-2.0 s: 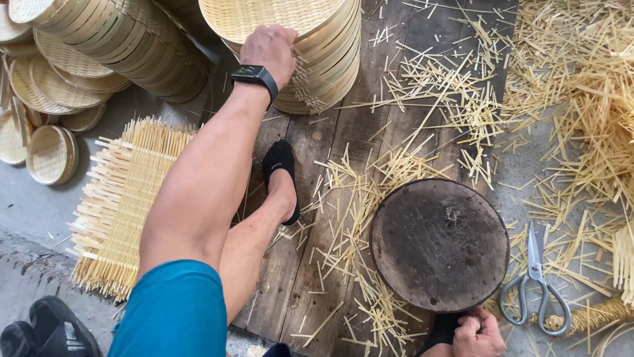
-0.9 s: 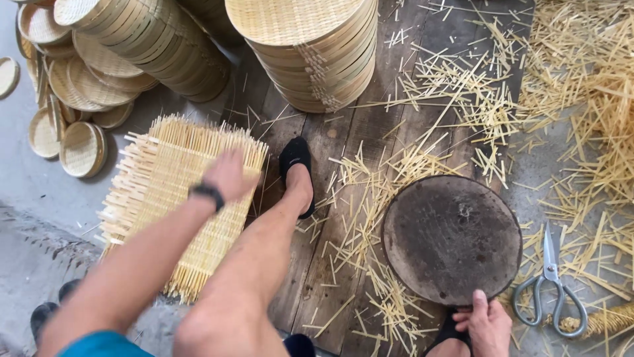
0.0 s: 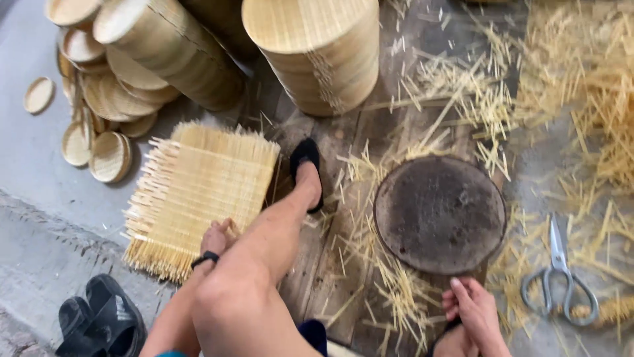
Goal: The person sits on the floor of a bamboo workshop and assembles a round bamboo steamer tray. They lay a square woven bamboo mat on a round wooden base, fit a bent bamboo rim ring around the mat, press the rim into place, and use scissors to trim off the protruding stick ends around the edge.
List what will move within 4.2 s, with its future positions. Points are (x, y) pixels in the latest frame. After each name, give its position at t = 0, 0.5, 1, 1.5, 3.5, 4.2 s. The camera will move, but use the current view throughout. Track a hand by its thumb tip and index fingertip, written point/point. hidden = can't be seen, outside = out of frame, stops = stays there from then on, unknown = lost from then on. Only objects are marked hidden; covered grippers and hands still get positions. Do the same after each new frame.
square woven bamboo mat: (203, 198) (203, 199) (150, 130) (446, 229) (452, 230) (445, 224)
left hand: (253, 240)/(238, 224) (254, 234)/(235, 222) (289, 214)/(296, 188) (396, 281)/(404, 279) (420, 296)/(417, 294) (376, 174)/(398, 179)
right hand: (455, 280)/(450, 286) (460, 283)/(455, 287) (471, 278)/(461, 279) (502, 276)/(495, 273) outside (524, 266)/(531, 251)

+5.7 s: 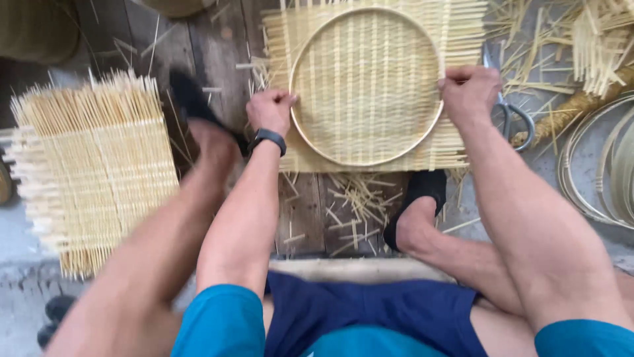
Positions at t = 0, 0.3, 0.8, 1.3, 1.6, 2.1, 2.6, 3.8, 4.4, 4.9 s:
square woven bamboo mat: (369, 84) (369, 84) (369, 84) (365, 87) (385, 74) (383, 70) (375, 67) (376, 90) (370, 104) (366, 93)
bamboo rim ring: (367, 86) (369, 98) (373, 95) (367, 98) (390, 91) (380, 93) (373, 94) (374, 100) (369, 109) (366, 96)
left hand: (294, 102)/(288, 98) (298, 104)/(291, 100) (303, 101)/(298, 99) (303, 77)/(294, 77) (368, 23)/(371, 15) (365, 20)/(364, 16) (363, 18)/(365, 22) (367, 10)/(352, 32) (316, 45)/(310, 72) (261, 81)/(269, 91)
right hand: (444, 84)/(448, 78) (445, 90)/(454, 83) (447, 89)/(453, 82) (403, 102)/(420, 69) (341, 168)/(339, 130) (348, 156)/(339, 126) (382, 29)/(380, 18) (418, 15)/(416, 40) (426, 39)/(420, 52) (550, 64)/(551, 63)

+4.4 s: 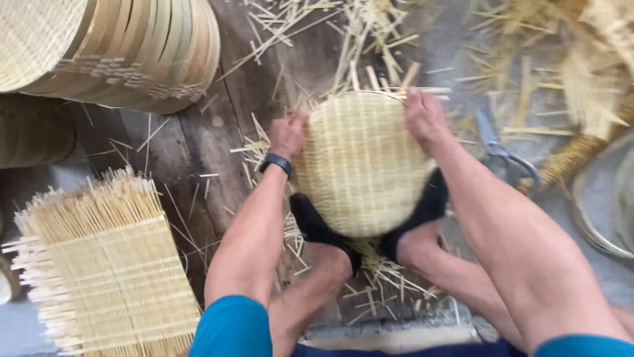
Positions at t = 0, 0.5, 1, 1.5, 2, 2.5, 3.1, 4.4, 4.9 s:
square woven bamboo mat: (365, 162) (359, 152) (372, 159) (373, 176) (383, 185) (388, 182) (391, 179) (372, 174) (371, 178)
bamboo rim ring: (365, 165) (359, 154) (372, 163) (376, 172) (380, 182) (384, 181) (390, 179) (372, 172) (373, 177)
round dark wooden base: hidden hidden hidden (372, 177) (380, 183) (389, 180) (392, 180) (374, 172) (375, 178)
gray metal scissors: (497, 152) (497, 152) (497, 152) (497, 152) (497, 152) (497, 152) (508, 163) (454, 142) (453, 146)
left hand: (302, 112)/(301, 134) (251, 156)/(261, 161) (273, 164)/(291, 154) (269, 164)/(279, 153) (377, 195)/(328, 175) (373, 202)/(344, 173) (408, 187)/(371, 161) (399, 200)/(376, 150) (392, 210)/(383, 154)
right hand: (414, 94)/(409, 104) (550, 127)/(551, 122) (458, 150)/(459, 157) (489, 157)/(461, 146) (381, 188)/(356, 151) (396, 189)/(410, 148) (508, 191)/(533, 175) (472, 153)/(482, 149) (457, 152)/(481, 140)

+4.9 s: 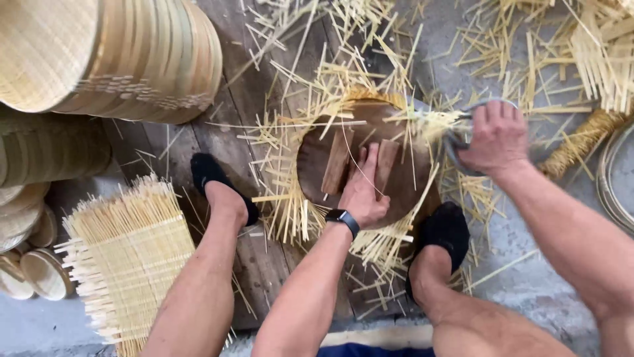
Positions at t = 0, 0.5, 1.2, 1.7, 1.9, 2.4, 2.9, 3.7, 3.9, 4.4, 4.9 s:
bamboo rim ring: (366, 165) (366, 171) (363, 167) (359, 172) (361, 174) (363, 175) (362, 170) (356, 173) (360, 171) (359, 174) (359, 177)
round dark wooden base: (365, 165) (365, 171) (363, 167) (359, 173) (361, 175) (363, 176) (361, 171) (355, 174) (360, 171) (359, 175) (359, 178)
gray metal scissors: (452, 127) (438, 118) (455, 122) (443, 121) (423, 118) (433, 126) (437, 122) (438, 125) (424, 116) (439, 128) (438, 112)
left hand: (385, 197)/(370, 141) (383, 196)/(380, 149) (358, 207)/(383, 175) (367, 177)/(338, 163) (370, 144)/(312, 163) (390, 162)/(334, 141) (390, 181)/(354, 136) (370, 203)/(378, 155) (367, 207)/(384, 164) (357, 216)/(387, 187) (383, 191)/(357, 170)
right hand: (455, 133)/(479, 117) (442, 127)/(465, 104) (475, 125)/(489, 125) (462, 135)/(472, 124) (434, 130)/(445, 103) (446, 126)/(457, 121) (452, 137)/(469, 118) (442, 133)/(466, 115) (438, 122)/(454, 114) (452, 136)/(471, 124) (456, 123)/(470, 111)

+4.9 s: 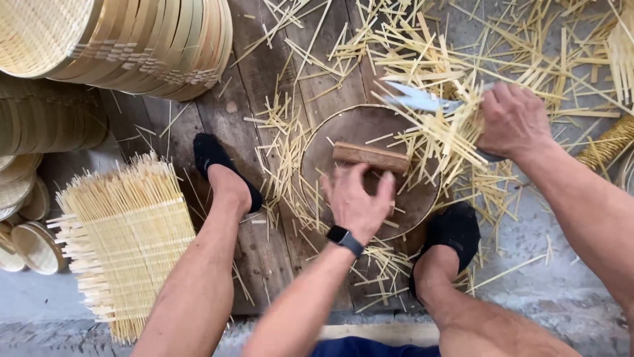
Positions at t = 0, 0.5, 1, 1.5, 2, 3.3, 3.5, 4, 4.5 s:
square woven bamboo mat: (369, 172) (365, 177) (372, 176) (380, 178) (378, 180) (378, 154) (379, 162) (403, 128) (380, 137)
bamboo rim ring: (369, 173) (365, 178) (372, 177) (380, 178) (378, 180) (378, 154) (379, 162) (406, 132) (378, 138)
round dark wooden base: (369, 174) (365, 178) (372, 177) (380, 179) (378, 180) (378, 153) (379, 161) (414, 134) (467, 180)
gray metal scissors: (458, 109) (448, 125) (546, 81) (549, 89) stops
left hand: (395, 190)/(369, 166) (395, 166)/(360, 142) (342, 124)/(325, 110) (378, 109)/(369, 109) (310, 163)/(305, 165) (360, 224)/(352, 226) (360, 223)/(352, 225) (360, 199)/(337, 163) (346, 138)/(347, 114)
right hand: (474, 122)/(490, 110) (465, 133)/(478, 125) (513, 123)/(569, 102) (439, 155)/(453, 166) (480, 157)/(477, 160) (449, 180)/(452, 180) (451, 181)/(454, 179) (397, 161)/(412, 142) (477, 184)/(479, 149)

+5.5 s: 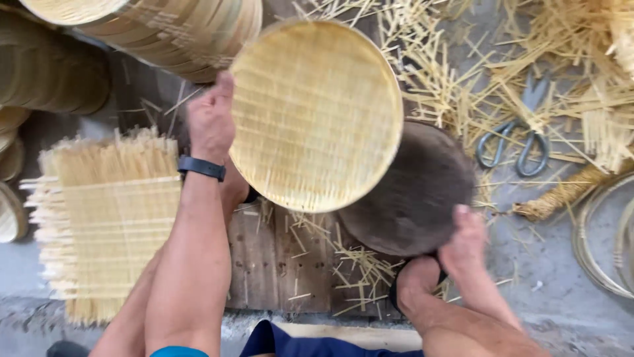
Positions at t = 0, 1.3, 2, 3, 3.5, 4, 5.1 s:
square woven bamboo mat: (313, 117) (139, 11) (108, 8) (115, 8) hidden hidden hidden
bamboo rim ring: (313, 117) (140, 13) (109, 11) (116, 12) hidden hidden hidden
round dark wooden base: (408, 190) (352, 175) (352, 175) (352, 175) (352, 175) hidden hidden
square woven bamboo mat: (104, 223) (104, 223) (104, 223) (122, 237) (177, 180) (366, 175) (358, 158)
left hand: (229, 75)/(243, 97) (148, 36)/(173, 27) (122, 23)/(130, 0) (185, 240)/(168, 237) (146, 302)/(147, 257) (335, 215)/(323, 196) (356, 239)/(367, 194)
right hand: (461, 207)/(451, 203) (419, 226)/(415, 226) (420, 226)/(416, 225) (417, 225)/(415, 224) (434, 211)/(421, 212) (436, 185)/(436, 172) (629, 225)/outside

